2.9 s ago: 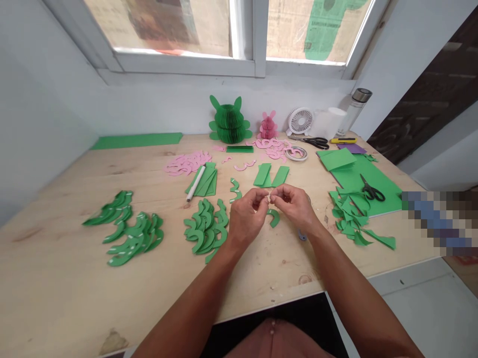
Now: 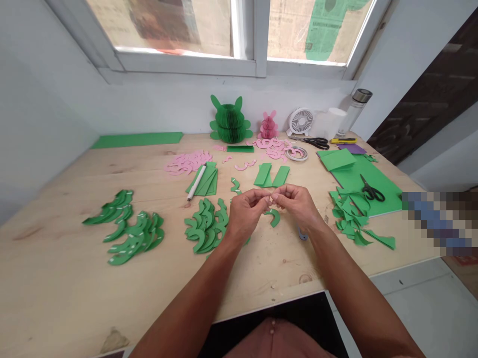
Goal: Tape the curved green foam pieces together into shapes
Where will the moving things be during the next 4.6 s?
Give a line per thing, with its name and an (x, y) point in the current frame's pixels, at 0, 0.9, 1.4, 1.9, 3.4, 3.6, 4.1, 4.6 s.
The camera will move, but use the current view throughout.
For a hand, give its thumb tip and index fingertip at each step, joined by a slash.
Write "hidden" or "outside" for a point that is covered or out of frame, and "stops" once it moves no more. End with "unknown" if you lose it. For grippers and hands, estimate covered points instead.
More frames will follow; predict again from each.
left hand: (273, 199)/(274, 199) (272, 199)/(272, 201) (268, 199)/(270, 198) (266, 199)/(268, 197) (266, 201)/(270, 198) (266, 200)/(271, 198) (269, 199)/(273, 192) (268, 196)/(269, 191)

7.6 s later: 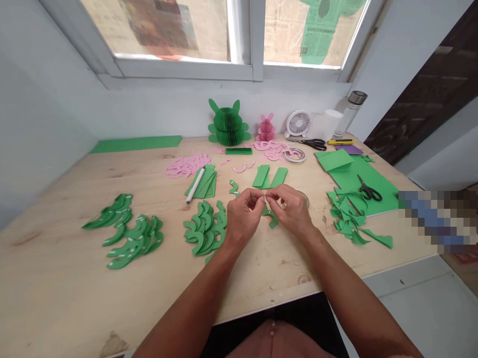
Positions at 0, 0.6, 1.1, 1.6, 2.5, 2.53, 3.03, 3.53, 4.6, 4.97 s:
right hand: (270, 198)/(266, 201) (270, 198)/(262, 197) (269, 197)/(263, 197) (268, 198)/(264, 198) (273, 196)/(272, 199) (273, 196)/(272, 199) (282, 191)/(281, 195) (312, 172)/(309, 181) (408, 171)/(402, 170) (408, 173)/(405, 169)

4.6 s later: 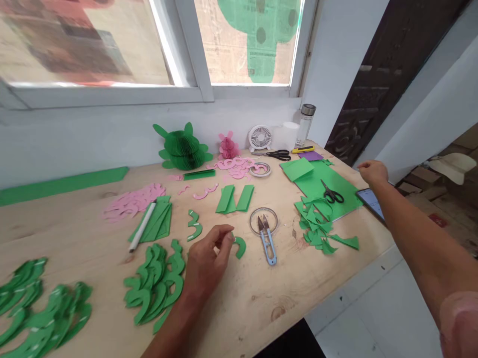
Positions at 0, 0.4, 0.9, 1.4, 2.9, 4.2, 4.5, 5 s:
left hand: (231, 236)/(232, 233) (231, 236)/(232, 233) (230, 236)/(232, 233) (233, 237)/(234, 233) (208, 234)/(215, 225) (228, 252)/(247, 244) (230, 254)/(241, 259) (238, 244)/(243, 245)
right hand: (361, 170)/(356, 169) (362, 171)/(359, 167) (359, 166)/(357, 169) (352, 161)/(350, 159) (249, 205)/(243, 204) (243, 210)/(241, 212) stops

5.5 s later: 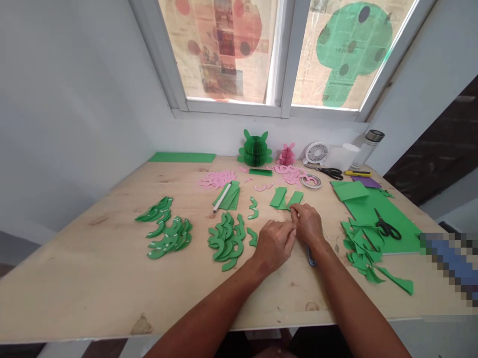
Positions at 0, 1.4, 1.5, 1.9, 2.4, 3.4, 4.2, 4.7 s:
left hand: (293, 232)/(296, 233) (289, 247)/(287, 237) (290, 248)/(288, 236) (283, 246)/(289, 238) (274, 233)/(275, 236) (277, 239)/(280, 241) stops
right hand: (294, 210)/(291, 210) (288, 213)/(288, 216) (288, 213)/(288, 217) (289, 213)/(288, 215) (304, 205)/(300, 207) (287, 219)/(283, 218) (284, 228)/(282, 232) (290, 213)/(289, 216)

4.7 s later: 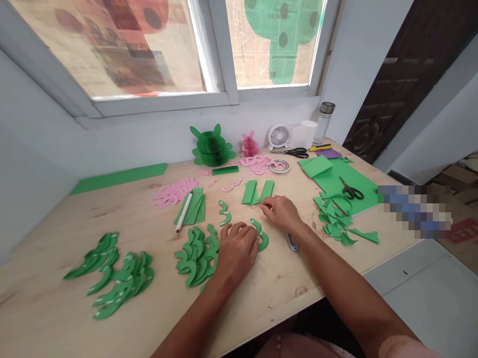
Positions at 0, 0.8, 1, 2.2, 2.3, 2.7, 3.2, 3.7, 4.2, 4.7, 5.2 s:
blue thread snips: (291, 242) (291, 242) (291, 242) (291, 242) (291, 242) (291, 242) (291, 242) (291, 242) (278, 226) (268, 225) (274, 227)
left hand: (257, 239)/(261, 240) (251, 231)/(254, 232) (250, 230)/(253, 231) (202, 210)/(206, 210) (203, 210)/(206, 210) (209, 212)/(211, 210) (254, 229)/(258, 231) (300, 251)/(297, 247) (294, 246)/(296, 248) (292, 246)/(294, 248) (289, 245)/(291, 250)
right hand: (263, 206)/(263, 209) (266, 201)/(264, 205) (266, 202)/(264, 205) (262, 206)/(263, 213) (262, 207)/(263, 213) (272, 196)/(271, 200) (285, 187)/(282, 191) (283, 190)/(281, 193) (278, 191)/(276, 193) (283, 195)/(282, 199) (283, 218)/(289, 221)

